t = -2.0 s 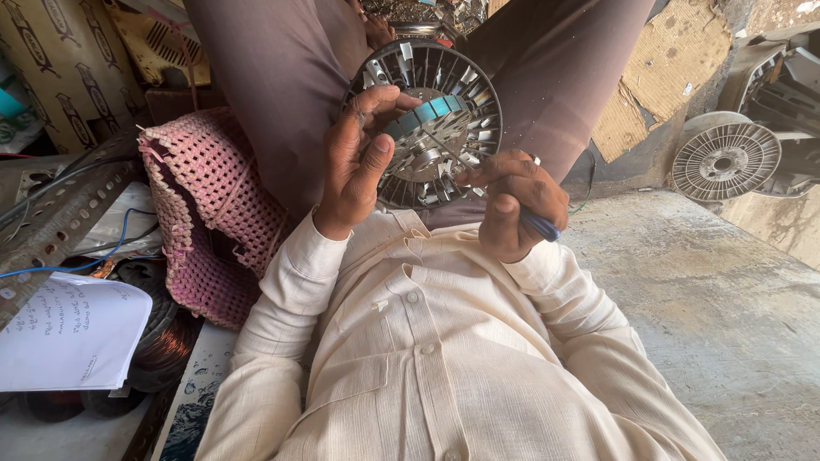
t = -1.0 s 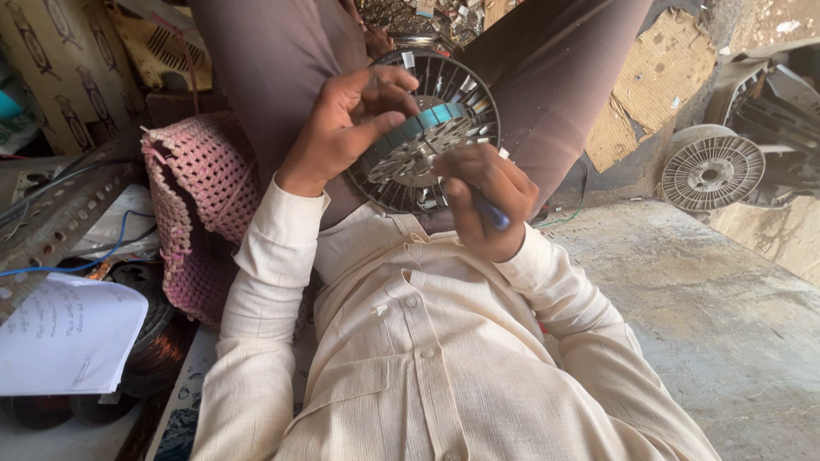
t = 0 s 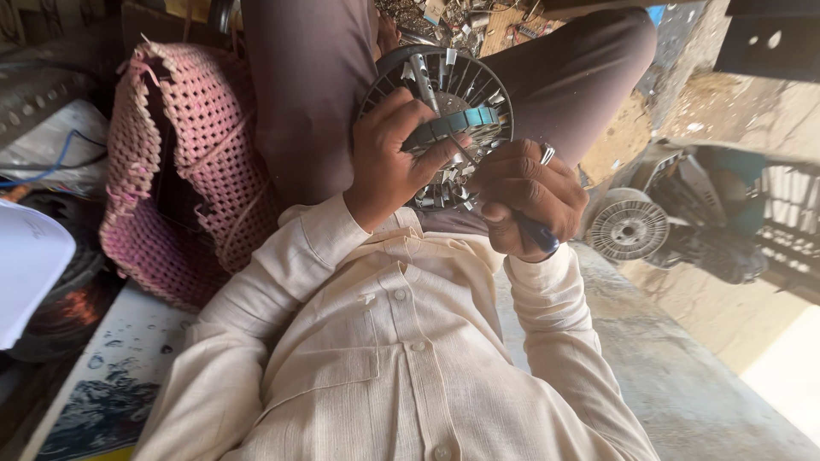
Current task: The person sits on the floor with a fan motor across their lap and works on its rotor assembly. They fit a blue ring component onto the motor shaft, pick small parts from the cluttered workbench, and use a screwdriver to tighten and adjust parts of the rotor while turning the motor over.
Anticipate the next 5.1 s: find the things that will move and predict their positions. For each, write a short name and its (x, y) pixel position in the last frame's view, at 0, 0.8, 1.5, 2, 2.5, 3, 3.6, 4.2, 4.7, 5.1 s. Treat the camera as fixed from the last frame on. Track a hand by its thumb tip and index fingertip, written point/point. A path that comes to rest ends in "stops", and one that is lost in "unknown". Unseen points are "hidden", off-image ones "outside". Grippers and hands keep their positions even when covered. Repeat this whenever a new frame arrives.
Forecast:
blue-handled screwdriver: (502, 195) (526, 198) (489, 215) (493, 201) (498, 206) (491, 202) (488, 205) (481, 209) (481, 201) (485, 202)
left hand: (470, 141)/(438, 125) (458, 138)/(445, 115) (458, 136)/(444, 113) (460, 134)/(448, 109) (455, 136)/(441, 118) (454, 138)/(443, 120) (457, 138)/(444, 119) (459, 136)/(451, 110) stops
right hand: (479, 206)/(486, 191) (527, 214)/(517, 192) (497, 250)/(491, 215) (492, 216)/(493, 196) (498, 219)/(498, 190) (489, 212)/(488, 180) (486, 217)/(485, 185) (478, 218)/(478, 187) (479, 215)/(479, 183) (480, 214)/(471, 184)

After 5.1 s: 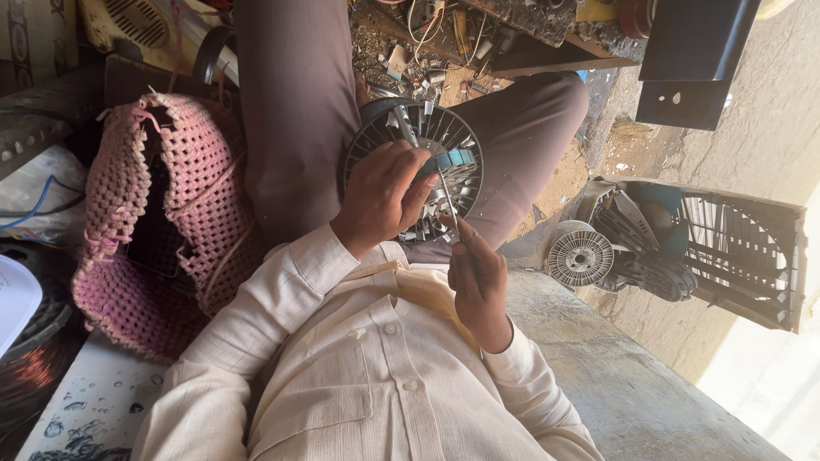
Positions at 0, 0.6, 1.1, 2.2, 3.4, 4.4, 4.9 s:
metal motor core with blue band and shaft: (428, 166) (436, 163) (447, 155) (431, 179) (424, 174) (416, 172) (434, 169)
blue-handled screwdriver: (460, 234) (463, 232) (483, 210) (497, 238) (489, 243) (438, 244) (467, 234)
left hand: (434, 177)/(427, 156) (441, 171)/(435, 152) (451, 162)/(443, 145) (424, 193)/(416, 170) (393, 167)/(392, 153) (358, 181)/(340, 119) (432, 179)/(440, 124)
right hand: (457, 246)/(447, 219) (459, 239)/(453, 216) (485, 220)/(486, 193) (503, 247)/(480, 238) (487, 248)/(475, 237) (431, 260)/(436, 231) (467, 236)/(470, 223)

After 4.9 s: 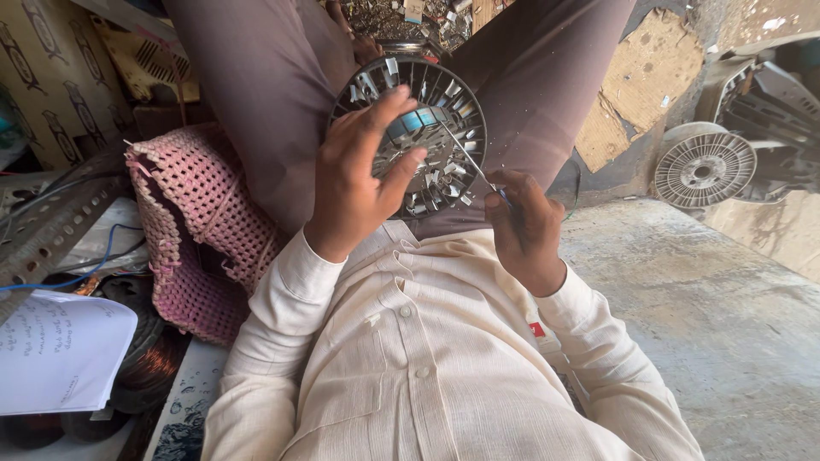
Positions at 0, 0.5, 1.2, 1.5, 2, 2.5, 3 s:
blue-handled screwdriver: (495, 190) (491, 204) (454, 202) (461, 197) (476, 206) (459, 200) (441, 196)
left hand: (420, 146)/(397, 85) (393, 148)/(371, 125) (402, 144)/(386, 130) (404, 138)/(390, 135) (402, 147)/(375, 127) (410, 134)/(388, 125) (406, 131)/(382, 122)
right hand: (495, 192)/(496, 177) (489, 205)/(483, 187) (458, 212)/(444, 179) (469, 216)/(454, 181) (483, 229)/(469, 197) (461, 215)/(451, 166) (443, 229)/(444, 170)

